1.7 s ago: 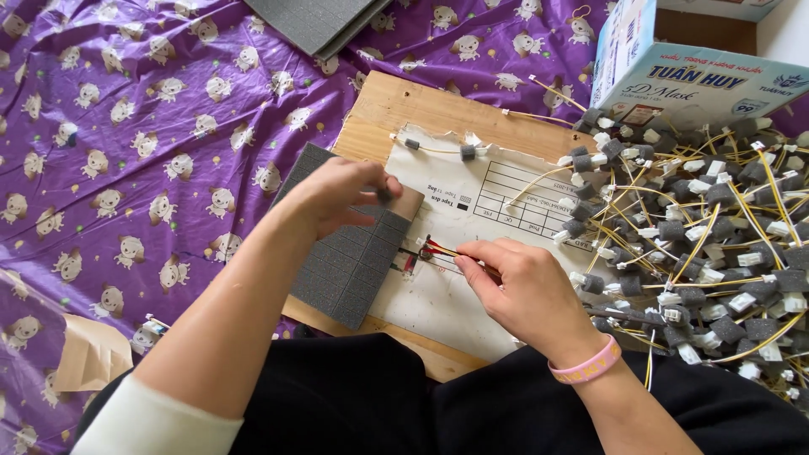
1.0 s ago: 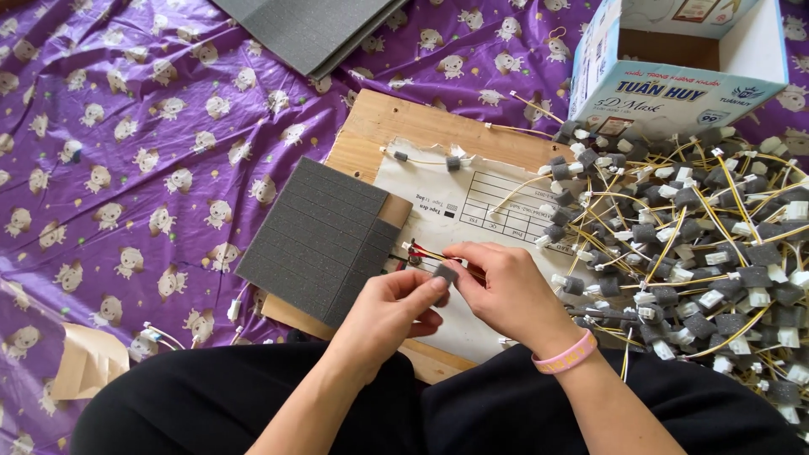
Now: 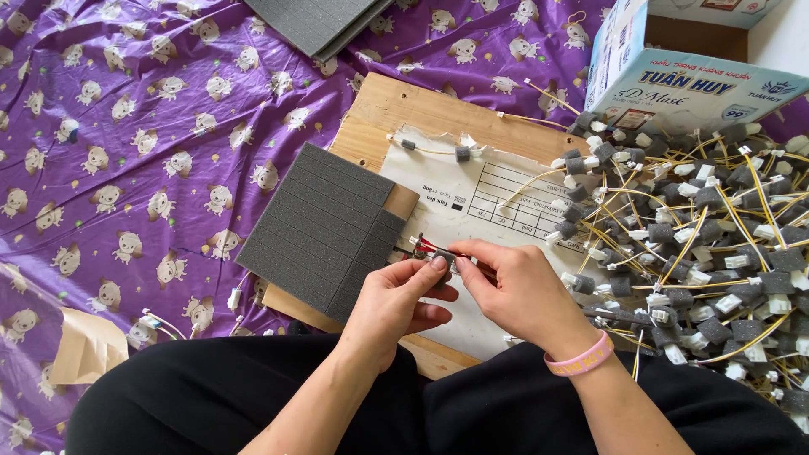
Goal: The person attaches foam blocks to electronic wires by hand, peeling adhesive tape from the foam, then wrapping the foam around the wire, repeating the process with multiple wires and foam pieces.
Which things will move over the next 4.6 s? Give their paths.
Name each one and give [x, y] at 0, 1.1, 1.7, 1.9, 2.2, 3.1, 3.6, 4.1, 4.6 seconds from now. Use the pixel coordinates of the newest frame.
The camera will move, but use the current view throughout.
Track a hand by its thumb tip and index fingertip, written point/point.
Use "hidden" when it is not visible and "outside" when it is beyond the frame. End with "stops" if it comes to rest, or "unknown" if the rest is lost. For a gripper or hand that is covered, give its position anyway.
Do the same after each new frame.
yellow-white wire with connectors: [460, 259] [458, 254] [468, 254] [466, 259] [466, 259] [479, 262] [477, 262] [477, 267] [429, 138]
small gray foam piece: [444, 259] [444, 237] [451, 253] [447, 253] [447, 252] [460, 260] [460, 260] [433, 182] [417, 136]
left hand: [444, 257]/[450, 275] [414, 206]/[459, 253] [455, 266]/[447, 208] [452, 257]/[448, 208] [407, 202]/[446, 211] [461, 277]/[470, 220] [471, 283]/[472, 246] [470, 268]/[468, 256] [369, 177]/[328, 116]
right hand: [468, 265]/[445, 253] [468, 258]/[461, 255] [474, 254]/[473, 257] [471, 260]/[469, 261] [474, 261]/[467, 265] [486, 260]/[482, 261] [485, 259]/[482, 263] [477, 266]/[472, 275] [433, 138]/[430, 147]

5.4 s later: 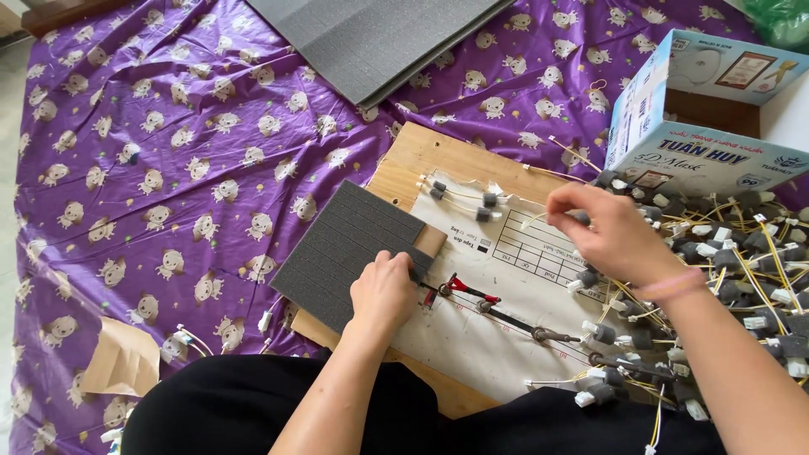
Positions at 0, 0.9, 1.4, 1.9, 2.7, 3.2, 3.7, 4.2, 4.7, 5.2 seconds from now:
yellow-white wire with connectors: [565, 224] [486, 296] [484, 295] [487, 296] [490, 297] [495, 300] [489, 300] stops
small gray foam piece: hidden hidden hidden [415, 250] [413, 253] [474, 313] [469, 304] stops
left hand: [409, 286]/[406, 272] [435, 261]/[418, 256] [429, 256]/[419, 257] [421, 251]/[415, 247] [400, 252]/[418, 251] [476, 327]/[487, 297] [468, 312]/[443, 311] [470, 302]/[446, 301] [468, 304]/[447, 306] [468, 297]/[445, 301]
right hand: [552, 224]/[546, 221] [488, 301]/[487, 302] stops

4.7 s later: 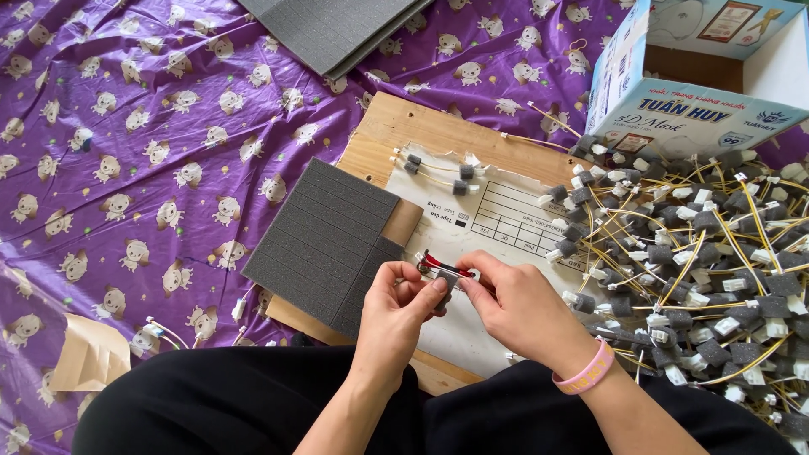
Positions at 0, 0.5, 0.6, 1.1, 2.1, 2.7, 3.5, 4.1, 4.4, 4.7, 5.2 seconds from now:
yellow-white wire with connectors: [463, 277] [460, 276] [461, 276] [466, 276] [468, 276] [472, 279] [477, 289] [469, 175] [429, 154] [439, 161] [439, 161]
small gray foam piece: [446, 279] [444, 279] [446, 279] [447, 280] [453, 272] [456, 274] [470, 291] [464, 170] [412, 153] stops
left hand: [442, 281]/[421, 284] [443, 273]/[419, 278] [444, 271]/[419, 276] [452, 282]/[420, 300] [444, 275]/[449, 241] [413, 236]/[450, 236] [471, 293]/[484, 266] [421, 243]/[397, 186] [396, 229]/[375, 183] [385, 233]/[382, 213] [386, 227]/[391, 226]
right hand: [463, 283]/[457, 278] [463, 282]/[457, 278] [463, 283]/[457, 279] [468, 275]/[462, 276] [480, 280]/[472, 286] [480, 280]/[478, 287] [484, 284]/[474, 297] [475, 183]/[483, 198] [430, 153]/[424, 155] [528, 216]/[515, 217] [631, 214]/[617, 200]

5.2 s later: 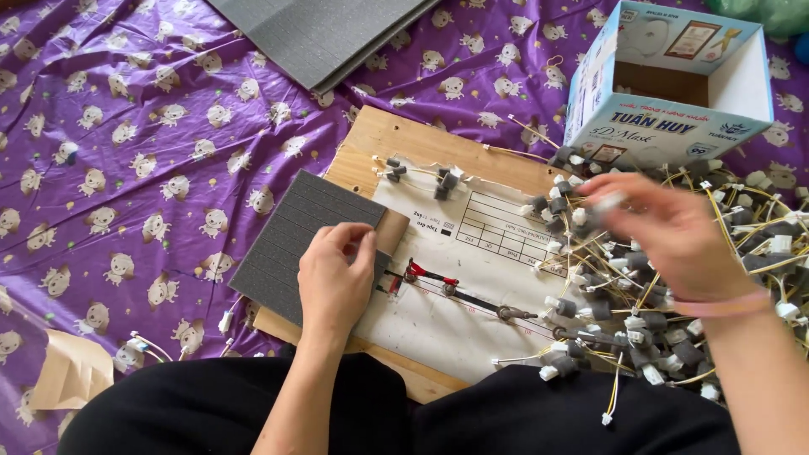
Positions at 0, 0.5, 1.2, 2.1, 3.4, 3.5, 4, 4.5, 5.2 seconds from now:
yellow-white wire with connectors: [575, 235] [542, 258] [439, 296] [446, 276] stops
small gray foam piece: hidden hidden hidden hidden [371, 247] [368, 245] [376, 220] [419, 297] [429, 283]
left hand: [371, 237]/[376, 236] [462, 297]/[469, 291] [412, 260]/[420, 265] [387, 254]/[367, 253] [372, 261]/[369, 247] [369, 262]/[371, 247] [373, 222]/[393, 245] [419, 301]/[420, 298] [430, 281]/[430, 286]
right hand: [602, 222]/[589, 208] [614, 225]/[600, 222] [437, 286]/[429, 252] [443, 282]/[425, 267] [444, 283]/[426, 267] [444, 283]/[427, 267] [448, 283]/[431, 264] [442, 286]/[433, 273] [447, 289]/[432, 279]

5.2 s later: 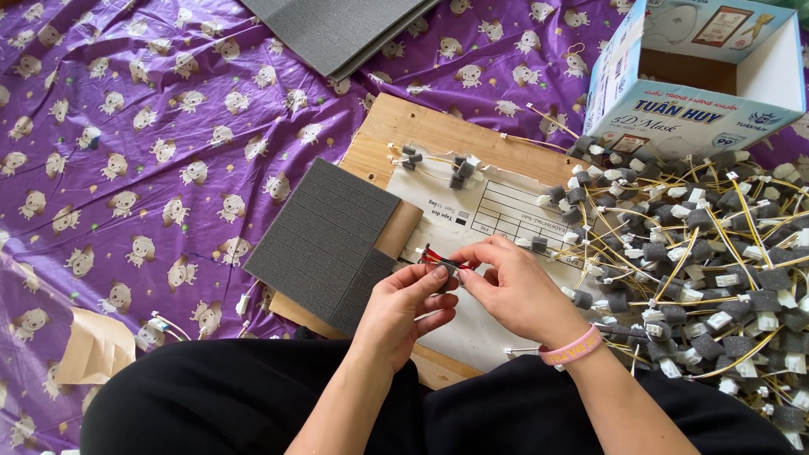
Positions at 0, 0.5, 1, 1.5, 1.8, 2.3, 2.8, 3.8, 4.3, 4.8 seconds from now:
yellow-white wire with connectors: [463, 267] [463, 267] [467, 262] [467, 273] [465, 272] [460, 274] [471, 274] [470, 189] [431, 203] [431, 203]
small gray foam piece: [446, 268] [452, 268] [444, 261] [442, 268] [444, 270] [439, 270] [459, 275] [451, 186] [407, 194] [407, 194]
left hand: [447, 266]/[446, 271] [458, 259]/[453, 270] [429, 253]/[449, 293] [431, 236]/[450, 259] [444, 277]/[439, 247] [408, 215]/[441, 228] [450, 281]/[460, 231] [412, 221]/[395, 163] [383, 203]/[381, 181] [407, 221]/[409, 211]
right hand: [464, 275]/[449, 264] [465, 278]/[450, 266] [464, 264]/[466, 269] [462, 275]/[460, 276] [467, 272]/[468, 277] [467, 279]/[461, 277] [474, 271]/[474, 275] [467, 192]/[462, 196] [481, 175]/[478, 180] [543, 230]/[542, 223]

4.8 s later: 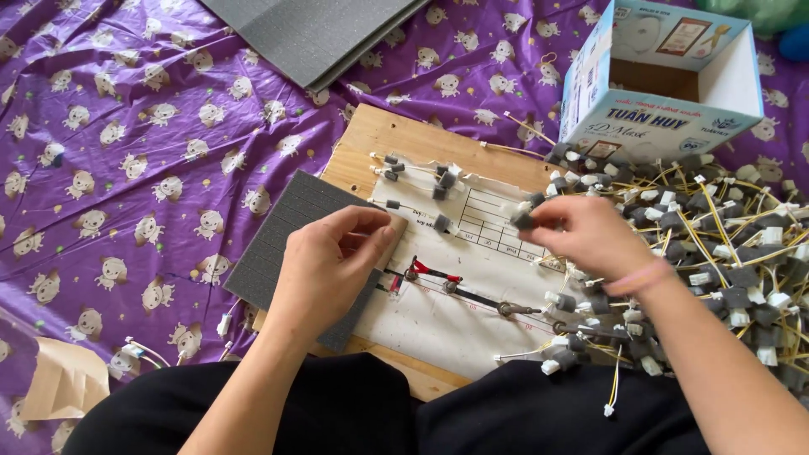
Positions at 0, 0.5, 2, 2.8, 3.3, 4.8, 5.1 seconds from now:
yellow-white wire with connectors: [559, 233] [493, 244] [451, 275] [453, 275] stops
small gray foam piece: hidden hidden hidden [364, 265] [354, 240] [436, 276] [438, 276]
left hand: [396, 234]/[397, 223] [430, 266]/[439, 259] [378, 267]/[363, 263] [363, 273]/[363, 261] [355, 226]/[374, 239] [440, 279]/[427, 278] [439, 280]/[415, 282]
right hand: [529, 235]/[528, 228] [523, 214]/[524, 218] [463, 290]/[448, 275] [465, 289]/[448, 276] [467, 285]/[449, 276] [463, 286]/[446, 279] [460, 286]/[446, 281]

